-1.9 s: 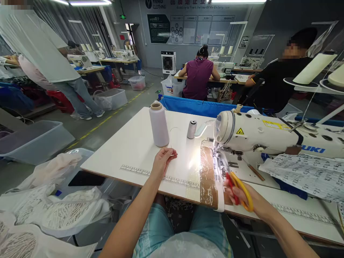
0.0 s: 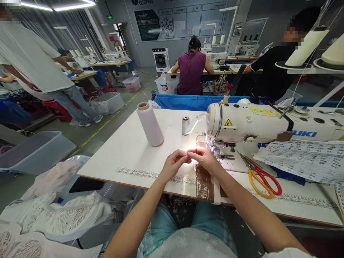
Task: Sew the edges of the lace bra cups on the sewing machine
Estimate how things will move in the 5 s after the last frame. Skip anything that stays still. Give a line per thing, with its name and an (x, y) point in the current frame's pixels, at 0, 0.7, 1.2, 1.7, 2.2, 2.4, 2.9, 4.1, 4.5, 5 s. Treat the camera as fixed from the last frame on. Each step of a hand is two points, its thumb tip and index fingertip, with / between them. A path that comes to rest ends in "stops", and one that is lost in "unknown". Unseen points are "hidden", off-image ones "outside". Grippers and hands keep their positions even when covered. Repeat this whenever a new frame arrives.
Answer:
left hand: (188, 157)/(189, 158) (189, 146)/(188, 149) (188, 145)/(185, 149) (189, 148)/(187, 151) (189, 146)/(188, 147) (187, 144)/(187, 146) (186, 146)/(184, 150) (187, 147)/(185, 151) (187, 146)/(186, 150) (182, 142)/(181, 145)
right hand: (188, 153)/(186, 154) (190, 142)/(192, 147) (190, 143)/(193, 145) (188, 144)/(190, 148) (190, 144)/(191, 147) (189, 145)/(190, 148) (191, 143)/(190, 141) (186, 149)/(188, 151) (189, 146)/(194, 152) (191, 145)/(189, 145)

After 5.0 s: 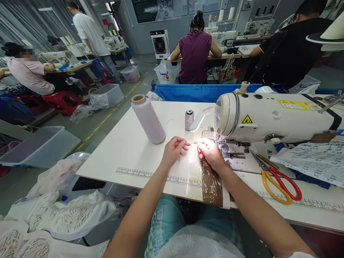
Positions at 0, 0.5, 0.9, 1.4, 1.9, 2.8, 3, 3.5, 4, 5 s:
left hand: (186, 140)/(185, 143) (172, 134)/(171, 136) (173, 135)/(174, 138) (186, 142)/(185, 144) (197, 140)/(195, 142) (194, 145)/(194, 147) stops
right hand: (196, 144)/(194, 143) (194, 149)/(193, 148) (179, 152)/(180, 153) (189, 142)/(194, 148) (198, 140)/(199, 142) (196, 143)/(197, 144) (195, 146)/(196, 147) (201, 144)/(204, 150) (198, 145)/(202, 150) (196, 143)/(196, 148)

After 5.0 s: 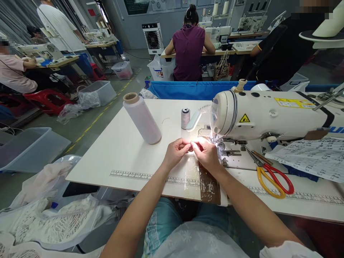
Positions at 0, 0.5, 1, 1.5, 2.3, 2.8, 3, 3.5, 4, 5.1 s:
left hand: (193, 145)/(191, 147) (191, 145)/(192, 147) (192, 146)/(192, 148) (176, 154)/(176, 157) (167, 169)/(168, 173) (163, 180)/(164, 182) (162, 180)/(163, 183) (153, 190)/(158, 189) (144, 226)/(153, 210) unknown
right hand: (193, 143)/(193, 148) (192, 143)/(193, 144) (195, 140)/(195, 143) (184, 150)/(185, 153) (178, 161)/(178, 165) (192, 158)/(190, 159) (188, 170)/(186, 170) (158, 190)/(155, 190) (151, 209)/(153, 210) (122, 217)/(135, 214)

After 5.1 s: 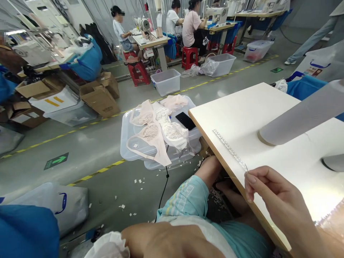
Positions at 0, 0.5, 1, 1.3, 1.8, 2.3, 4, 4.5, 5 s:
hand sewing needle with thread: (247, 168) (252, 165) (263, 159) (264, 157) (265, 156) (272, 153) hidden hidden hidden
right hand: (246, 173)/(247, 180) (255, 174)/(256, 180) (263, 165)/(264, 170) (265, 162)/(266, 168) (265, 159)/(265, 165) (272, 158)/(266, 160) unknown

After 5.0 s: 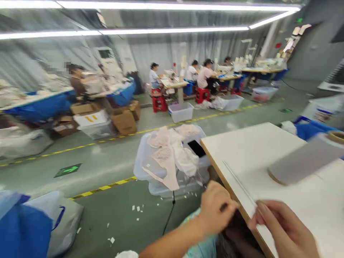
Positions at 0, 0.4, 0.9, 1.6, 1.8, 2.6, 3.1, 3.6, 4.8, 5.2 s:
hand sewing needle with thread: hidden (255, 191) (254, 190) (257, 190) (265, 188) (248, 195) hidden hidden hidden hidden
left hand: (237, 203)/(234, 211) (236, 202)/(230, 209) (233, 202)/(235, 206) (232, 201)/(233, 209) (233, 199)/(233, 208) (199, 185)/(198, 185) (193, 181)/(191, 180) (236, 206)/(236, 203) (188, 177)/(186, 175) (191, 169)/(189, 173)
right hand: (257, 206)/(257, 210) (256, 194)/(256, 201) (255, 193)/(255, 199) (260, 194)/(259, 197) (265, 192)/(265, 197) (251, 198)/(250, 202) (263, 195)/(264, 200) (285, 203)/(286, 209) (279, 212)/(275, 213) (282, 211)/(279, 214)

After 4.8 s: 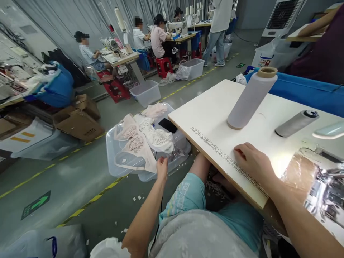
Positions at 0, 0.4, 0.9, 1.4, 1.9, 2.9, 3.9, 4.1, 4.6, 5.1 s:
large pale lilac thread cone: (252, 98) (252, 98) (252, 98) (252, 98) (252, 98) (252, 98) (252, 99) (250, 90) (237, 72) (232, 98)
white lace bra: (155, 136) (158, 137) (165, 136) (165, 135) (169, 137) (262, 156) (263, 143) (263, 141) (266, 138) (262, 143)
left hand: (168, 155)/(166, 154) (166, 148)/(167, 152) (170, 139)/(171, 141) (166, 139)/(170, 131) (168, 140)/(170, 139) (235, 138)/(228, 137) (258, 116)/(243, 95) (254, 104)/(244, 89) (244, 85)/(234, 74) (225, 99)/(222, 95)
right hand: (237, 151)/(235, 153) (238, 150)/(237, 153) (210, 150)/(211, 155) (189, 150)/(190, 154) (182, 153)/(184, 155) (335, 190)/(336, 202) (290, 176)/(290, 184) (288, 176)/(288, 183) (290, 175)/(288, 182) (291, 175)/(287, 182)

